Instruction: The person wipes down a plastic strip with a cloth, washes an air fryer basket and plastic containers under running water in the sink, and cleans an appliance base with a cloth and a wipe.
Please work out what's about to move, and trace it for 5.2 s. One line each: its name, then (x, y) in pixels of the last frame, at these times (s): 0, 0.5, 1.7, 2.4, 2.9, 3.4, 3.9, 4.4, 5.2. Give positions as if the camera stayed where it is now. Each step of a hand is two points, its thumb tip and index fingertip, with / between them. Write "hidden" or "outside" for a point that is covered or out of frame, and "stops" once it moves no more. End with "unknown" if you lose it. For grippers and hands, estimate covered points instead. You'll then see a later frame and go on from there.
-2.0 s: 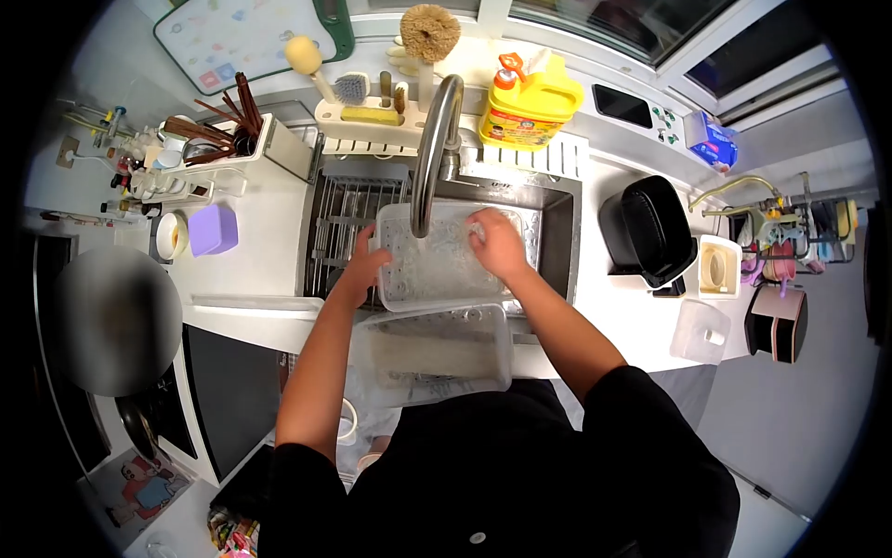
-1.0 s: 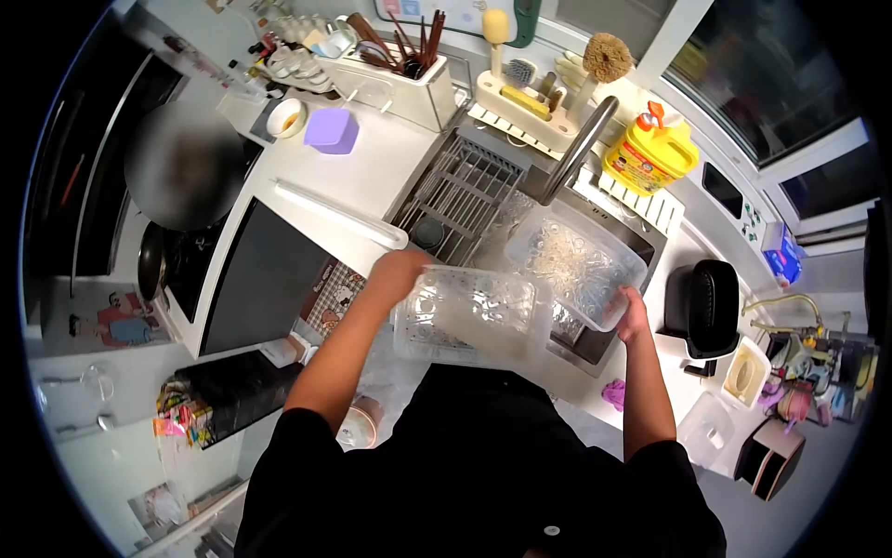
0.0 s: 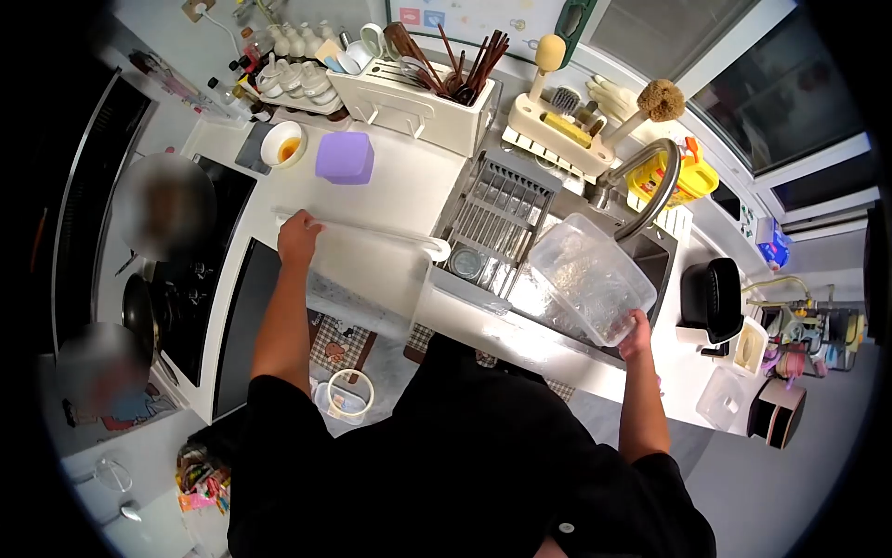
clear plastic container: (591, 278) (593, 277) (568, 286) (607, 297) (607, 295) (567, 274) (547, 264) (568, 283) (619, 289)
clear perforated plastic container: (360, 279) (362, 252) stops
left hand: (323, 226)/(312, 225) (422, 219)/(428, 186) (536, 229)/(532, 238) (597, 275)/(594, 269) (568, 255)/(549, 240) (556, 238)/(536, 241) (546, 242)/(511, 229) (550, 247)/(525, 238) (525, 276)/(517, 261)
right hand: (632, 310)/(625, 309) (637, 310)/(634, 303) (620, 292)/(610, 274) (645, 276)/(614, 280) (680, 281)/(656, 287) (630, 269)/(607, 272) (578, 256)/(595, 240) (628, 270)/(600, 271) (688, 282)/(669, 281)

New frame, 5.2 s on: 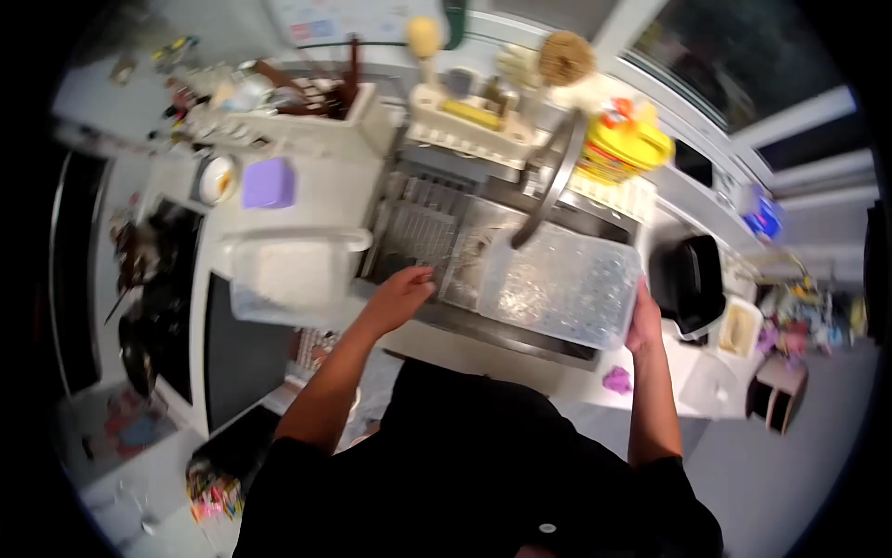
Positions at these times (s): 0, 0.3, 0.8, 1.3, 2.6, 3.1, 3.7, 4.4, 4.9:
clear plastic container: (560, 285) (570, 285) (587, 315) (711, 411) (721, 386) stops
clear perforated plastic container: (288, 278) (288, 278) (288, 278) (288, 278) (312, 292) (462, 299) (478, 265) (510, 269) (514, 262)
left hand: (431, 288)/(428, 271) (440, 294)/(444, 283) (447, 296)/(451, 285) (442, 292)/(446, 280) (322, 317)/(309, 315) (378, 281)/(396, 279) (417, 253)/(438, 253) (437, 258)/(458, 255) (480, 248)/(491, 244)
right hand: (642, 275)/(619, 273) (619, 299)/(628, 306) (643, 353)/(648, 362) (741, 440)/(742, 449) (751, 371)/(760, 367) (553, 311)/(552, 293) (512, 264)/(538, 240) (485, 256)/(489, 215) (498, 261)/(514, 236)

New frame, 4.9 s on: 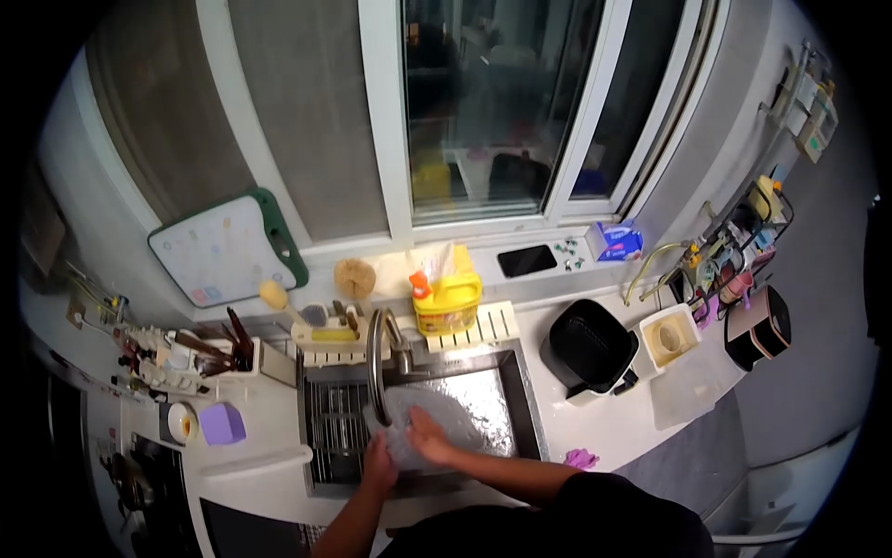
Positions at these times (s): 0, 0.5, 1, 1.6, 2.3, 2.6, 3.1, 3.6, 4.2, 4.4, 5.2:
clear perforated plastic container: (418, 427) (448, 431) (448, 431) (395, 445) (426, 426) (436, 426) (406, 444) (466, 434) (468, 449) (458, 460) (326, 525)
long white plastic strip: (256, 462) (256, 462) (256, 462) (256, 462) (256, 462) (256, 462) (256, 462) (256, 462) (246, 457) (239, 450) (238, 443)
left hand: (383, 429)/(393, 422) (485, 452)/(475, 433) (387, 445)/(372, 432) (357, 465)/(334, 437) (372, 450)/(384, 440) (370, 440)/(378, 436) (361, 462)/(343, 450) (272, 481)/(240, 462) (237, 459)/(229, 455) (233, 453)/(222, 448) (293, 519)/(287, 496)
right hand: (404, 432)/(412, 407) (467, 424)/(499, 386) (509, 423)/(498, 400) (443, 426)/(438, 426) (479, 410)/(480, 377) (492, 410)/(485, 396) (454, 423)/(446, 422) (496, 427)/(501, 377) (513, 490)/(495, 454) (503, 498)/(485, 463) outside/(330, 514)

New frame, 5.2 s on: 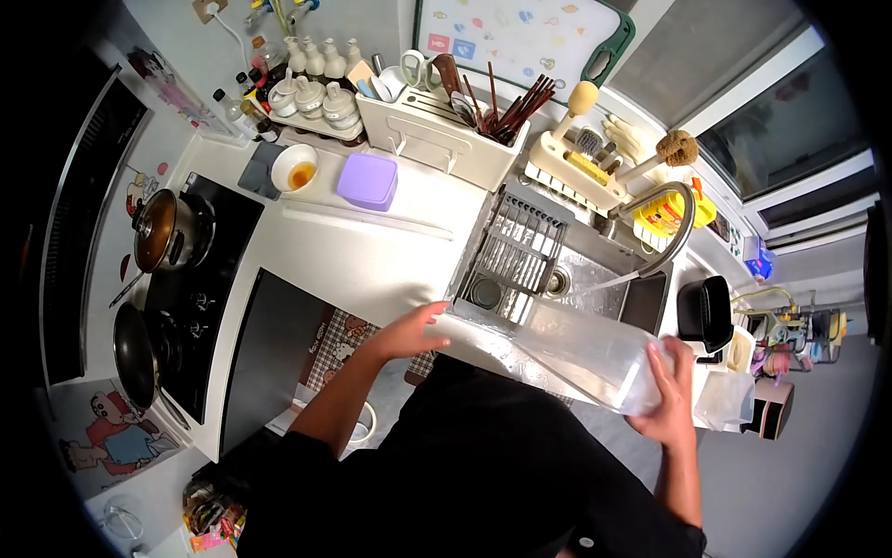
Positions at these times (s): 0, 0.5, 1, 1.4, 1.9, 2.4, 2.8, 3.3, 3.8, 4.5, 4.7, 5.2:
clear plastic container: (725, 400) (725, 400) (725, 400) (725, 400) (727, 401) (741, 384) (470, 327) (371, 262) (376, 269) stops
clear perforated plastic container: (588, 356) (386, 291) (380, 268) (399, 270) (391, 276) (391, 276) hidden hidden hidden hidden hidden hidden
left hand: (446, 337)/(445, 305) (319, 294)/(314, 277) (330, 274)/(320, 245) (369, 272)/(366, 249) (547, 338)/(546, 319) (591, 339)/(585, 318) (338, 288)/(379, 284) (292, 282)/(293, 264) (305, 308)/(300, 300) (299, 301)/(302, 289) stops
right hand: (632, 406)/(649, 342) (444, 297)/(459, 273) (559, 331)/(551, 324) (692, 401)/(705, 397) (733, 417)/(739, 415) (812, 397)/(804, 388) (606, 361)/(608, 335) (445, 253)/(429, 222) (438, 247)/(444, 215) (449, 253)/(452, 240) stops

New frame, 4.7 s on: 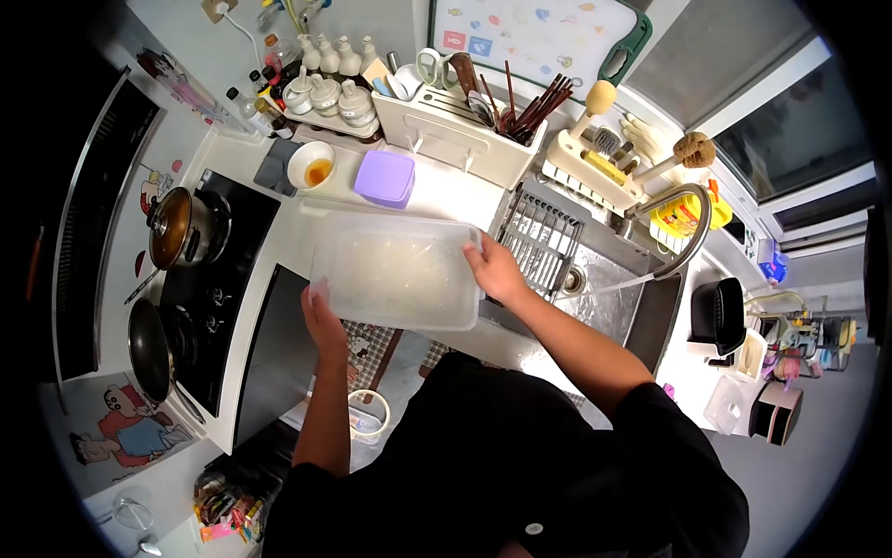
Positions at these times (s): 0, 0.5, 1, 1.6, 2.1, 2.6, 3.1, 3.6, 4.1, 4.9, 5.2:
left hand: (316, 293)/(319, 280) (314, 296)/(320, 284) (316, 301)/(322, 289) (318, 295)/(323, 285) (314, 296)/(321, 281) (369, 331)/(378, 342) (601, 351)/(597, 351) (628, 379)/(625, 377) (706, 395)/(706, 387) (738, 371)/(733, 364) (737, 361)/(730, 356)
right hand: (468, 247)/(472, 235) (467, 249)/(473, 240) (463, 237)/(469, 241) (474, 237)/(479, 250) (464, 262)/(471, 247) (597, 335)/(583, 333) (739, 394)/(738, 394) (740, 373)/(745, 378) (763, 380)/(763, 378) (755, 374)/(756, 369) (754, 373)/(755, 363)

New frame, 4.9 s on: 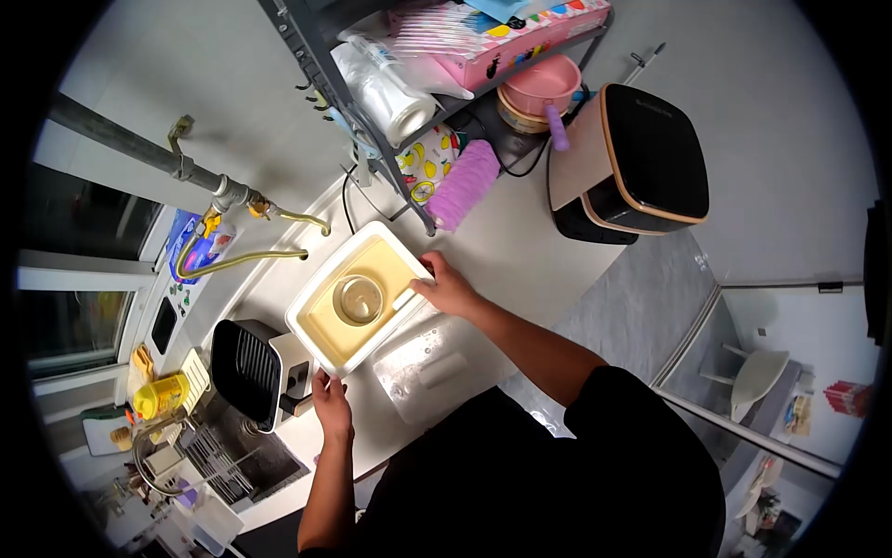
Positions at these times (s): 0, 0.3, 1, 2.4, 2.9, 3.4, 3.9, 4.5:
white and cream appliance base: (358, 299) (358, 299) (361, 307) (348, 313) (365, 306) (363, 305) (337, 327) (310, 399)
black power cord: (346, 199) (346, 199) (346, 199) (333, 205) (303, 238) stops
left hand: (334, 376)/(331, 366) (326, 360)/(328, 353) (325, 368)/(324, 355) (324, 370)/(318, 357) (327, 364)/(327, 353) (322, 366)/(321, 352) (287, 399)/(288, 377) (266, 461)/(271, 435)
right hand: (414, 281)/(422, 259) (413, 281)/(409, 256) (419, 275)/(414, 262) (351, 227)/(365, 219) (411, 269)/(417, 248) (417, 266)/(420, 258) (409, 304)/(398, 280) (378, 391)/(362, 349)

